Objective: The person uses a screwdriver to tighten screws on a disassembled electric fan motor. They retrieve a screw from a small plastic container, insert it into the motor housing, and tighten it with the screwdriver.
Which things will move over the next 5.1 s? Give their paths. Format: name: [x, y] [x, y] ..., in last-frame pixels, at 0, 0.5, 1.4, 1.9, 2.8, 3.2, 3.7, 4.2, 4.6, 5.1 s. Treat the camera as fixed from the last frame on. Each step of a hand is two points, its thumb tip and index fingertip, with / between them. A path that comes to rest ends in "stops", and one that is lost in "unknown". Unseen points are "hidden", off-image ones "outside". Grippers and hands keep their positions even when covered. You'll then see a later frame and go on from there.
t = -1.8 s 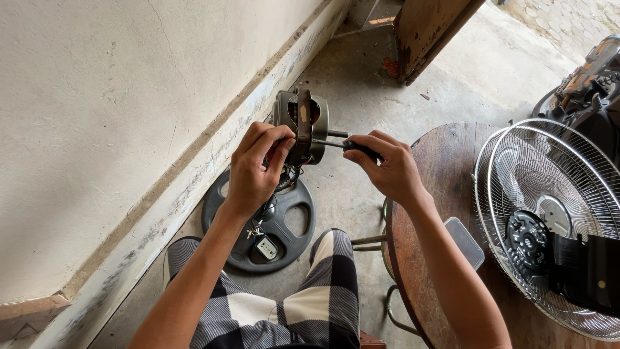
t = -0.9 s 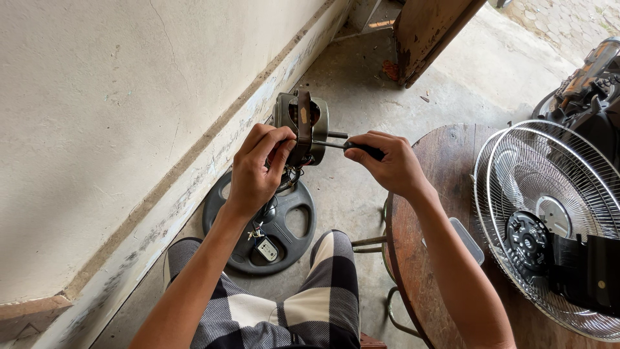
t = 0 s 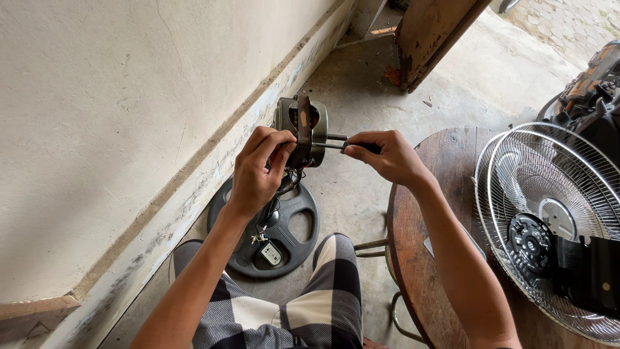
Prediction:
left hand: [294, 146]/[295, 141] [293, 143]/[291, 139] [295, 146]/[292, 138] [295, 146]/[294, 138] [296, 147]/[293, 141] [294, 147]/[293, 141] [294, 148]/[293, 141] [293, 149]/[290, 144] [299, 160]/[288, 131] [297, 153]/[295, 148]
right hand: [348, 153]/[347, 150] [342, 162]/[348, 139] [346, 158]/[351, 144] [348, 157]/[352, 146] [348, 155]/[351, 149] [348, 155]/[350, 150] [346, 151]/[349, 157] [349, 149]/[348, 158] [340, 161]/[348, 146] [339, 162]/[347, 151]

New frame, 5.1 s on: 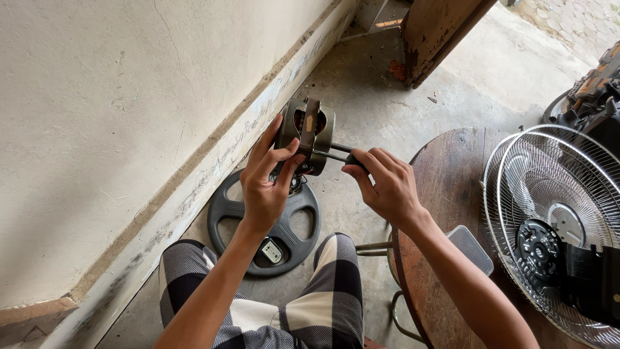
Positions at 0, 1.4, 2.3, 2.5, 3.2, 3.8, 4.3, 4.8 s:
right hand: [344, 168]/[353, 157] [350, 161]/[350, 163] [351, 150]/[353, 180] [352, 151]/[351, 181] [350, 171]/[354, 159] [352, 167]/[350, 147] [354, 167]/[349, 156] [351, 162]/[351, 171]

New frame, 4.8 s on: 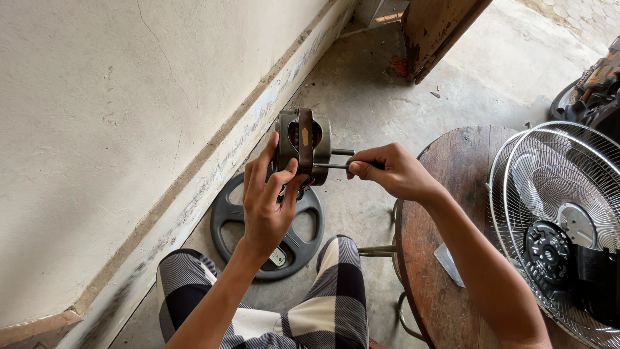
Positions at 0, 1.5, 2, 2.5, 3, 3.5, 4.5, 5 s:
right hand: [349, 168]/[349, 177] [352, 178]/[349, 163] [355, 170]/[353, 165] [354, 163]/[349, 176] [346, 178]/[353, 160] [347, 174]/[347, 158] [350, 168]/[347, 163] [351, 162]/[347, 172]

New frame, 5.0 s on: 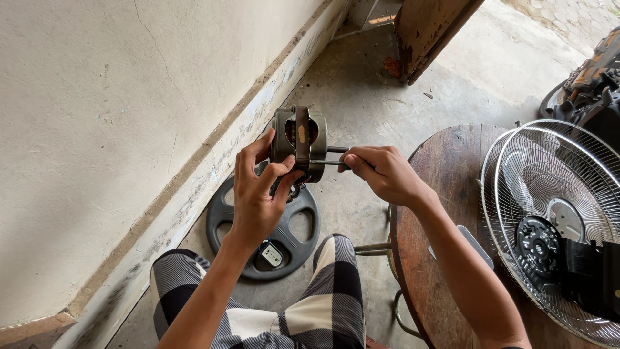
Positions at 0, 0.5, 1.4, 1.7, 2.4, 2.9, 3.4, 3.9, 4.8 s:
black-handled screwdriver: [345, 164] [347, 164] [341, 157] [340, 162] [343, 158] [343, 150] [341, 161] stops
left hand: [300, 175]/[294, 163] [300, 175]/[294, 160] [277, 130]/[269, 92] [287, 146]/[273, 105] [288, 155]/[274, 103] [282, 150]/[270, 105] [285, 155]/[271, 111] [282, 156]/[271, 113] [282, 159]/[273, 114]
right hand: [347, 158]/[343, 168] [340, 182]/[344, 159] [333, 169]/[342, 155] [330, 167]/[350, 165] [339, 162]/[349, 164] [342, 160]/[344, 146] [340, 171]/[346, 153] stops

